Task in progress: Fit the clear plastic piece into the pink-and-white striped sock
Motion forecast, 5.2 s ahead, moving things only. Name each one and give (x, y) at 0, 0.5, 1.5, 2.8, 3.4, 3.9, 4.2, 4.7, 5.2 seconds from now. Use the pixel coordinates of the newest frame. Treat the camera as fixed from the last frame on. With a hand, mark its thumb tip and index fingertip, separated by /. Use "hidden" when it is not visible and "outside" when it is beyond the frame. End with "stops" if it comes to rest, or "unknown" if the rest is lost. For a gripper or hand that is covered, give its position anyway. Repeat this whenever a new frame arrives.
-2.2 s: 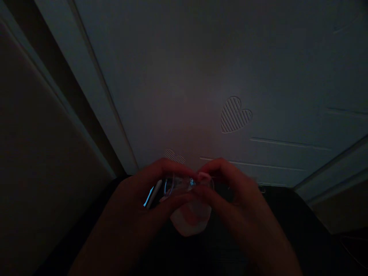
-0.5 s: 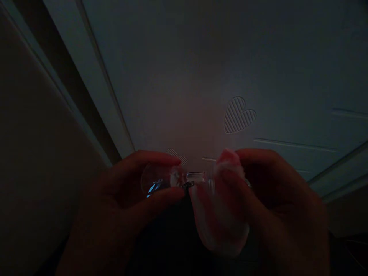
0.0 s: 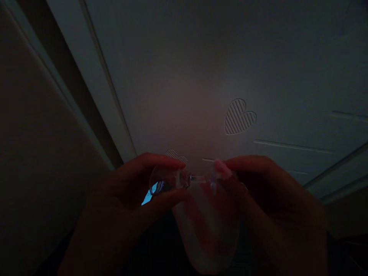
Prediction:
small clear stemmed glass: (181, 180) (179, 177) (178, 173) (194, 180) (195, 184) (192, 175) (186, 163) (183, 163) (186, 164)
pink-and-white striped cloth: (208, 219) (205, 222) (198, 220) (215, 210) (210, 215) (208, 218) (203, 220) (202, 222) (202, 225)
left hand: (179, 186)/(174, 169) (183, 181)/(174, 165) (178, 183)/(168, 162) (205, 201)/(201, 175) (205, 209)/(197, 183) (193, 180)/(190, 159) (184, 172)/(187, 161) (188, 172)/(193, 168) (194, 176)/(198, 170)
right hand: (226, 173)/(220, 172) (220, 181)/(217, 181) (216, 174)/(211, 179) (222, 172)/(222, 168) (225, 170)/(222, 166) (225, 171)/(228, 164) (221, 174)/(223, 168) (216, 177)/(220, 173) (218, 176)/(216, 174)

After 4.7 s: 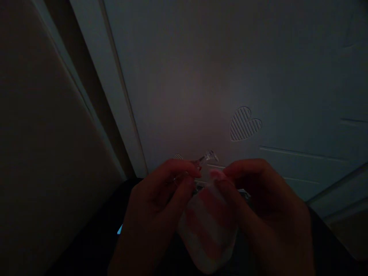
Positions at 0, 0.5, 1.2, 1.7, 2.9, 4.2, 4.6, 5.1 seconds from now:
small clear stemmed glass: (191, 169) (193, 171) (195, 170) (194, 171) (197, 177) (202, 186) (188, 178) (197, 188)
pink-and-white striped cloth: (209, 224) (209, 226) (209, 227) (209, 226) (217, 212) (206, 222) (199, 232) (202, 221)
left hand: (195, 178)/(200, 174) (201, 182)/(204, 176) (202, 182)/(205, 175) (199, 181)/(203, 176) (200, 189)/(196, 175) (197, 177)/(192, 161) (188, 159)/(182, 143) (202, 183)/(199, 168)
right hand: (221, 182)/(224, 179) (222, 182)/(221, 180) (219, 186)/(220, 183) (221, 184)/(221, 181) (236, 176)/(238, 174) (225, 186)/(220, 182) (214, 200)/(199, 209) (234, 178)/(230, 175)

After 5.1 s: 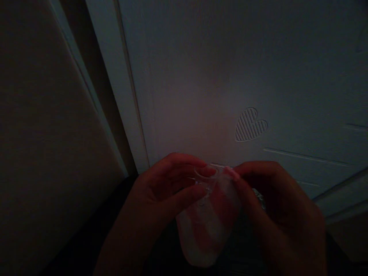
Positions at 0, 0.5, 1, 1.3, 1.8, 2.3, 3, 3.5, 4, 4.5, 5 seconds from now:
small clear stemmed glass: (204, 188) (197, 179) (195, 184) (188, 193) (200, 178) (192, 169) (196, 175) (212, 202) (217, 194) (206, 188) (209, 185)
pink-and-white striped cloth: (208, 218) (189, 231) (214, 214) (217, 219) (211, 217) (208, 207) (229, 217) (240, 220) (228, 204) (216, 213) (238, 219)
left hand: (208, 183)/(206, 169) (203, 167)/(188, 144) (197, 178)/(191, 155) (189, 174)/(191, 162) (201, 177)/(204, 161) (204, 175)/(204, 161) (192, 184)/(191, 159) (220, 210)/(223, 190) (217, 195)/(220, 186) (198, 192)/(200, 177) (202, 192)/(211, 179)
right hand: (239, 180)/(235, 177) (218, 203)/(207, 211) (242, 188)/(237, 186) (246, 185)/(242, 183) (228, 184)/(225, 179) (227, 184)/(211, 176) (237, 175)/(227, 169) (256, 175)/(249, 162) (246, 182)/(238, 158) (232, 192)/(234, 190) (241, 183)/(235, 176)

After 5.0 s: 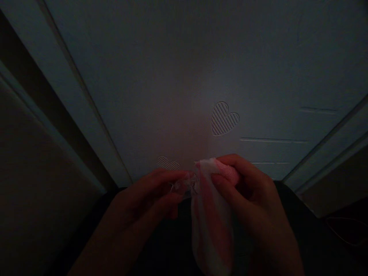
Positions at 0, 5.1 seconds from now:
small clear stemmed glass: (185, 186) (164, 186)
pink-and-white striped cloth: (213, 213) (197, 211)
left hand: (178, 194)/(187, 179) (141, 196)/(135, 176)
right hand: (213, 176)/(207, 171) (206, 201)/(208, 214)

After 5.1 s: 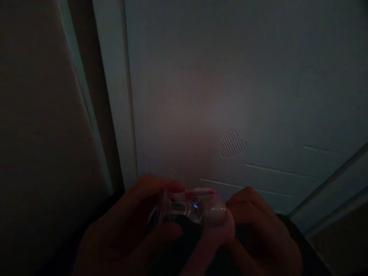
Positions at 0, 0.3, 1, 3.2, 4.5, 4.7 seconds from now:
small clear stemmed glass: (193, 207) (162, 217) (179, 209) (177, 196) outside outside
pink-and-white striped cloth: (213, 232) (209, 227) (210, 229) hidden outside outside
left hand: (178, 212)/(174, 196) (166, 197)/(161, 181) (180, 200)/(164, 188) (184, 196)/(189, 186) outside outside
right hand: (219, 225)/(220, 236) (228, 216)/(224, 221) (231, 215)/(224, 209) unknown

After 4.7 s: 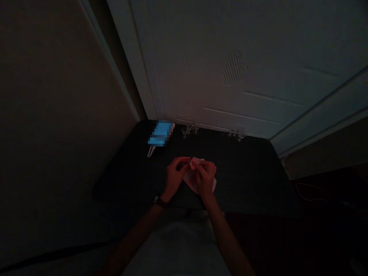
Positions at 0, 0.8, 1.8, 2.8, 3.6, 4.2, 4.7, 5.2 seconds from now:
left hand: (189, 165)/(190, 160) (186, 167)/(188, 161) (181, 165)/(178, 155) (188, 168)/(188, 162) stops

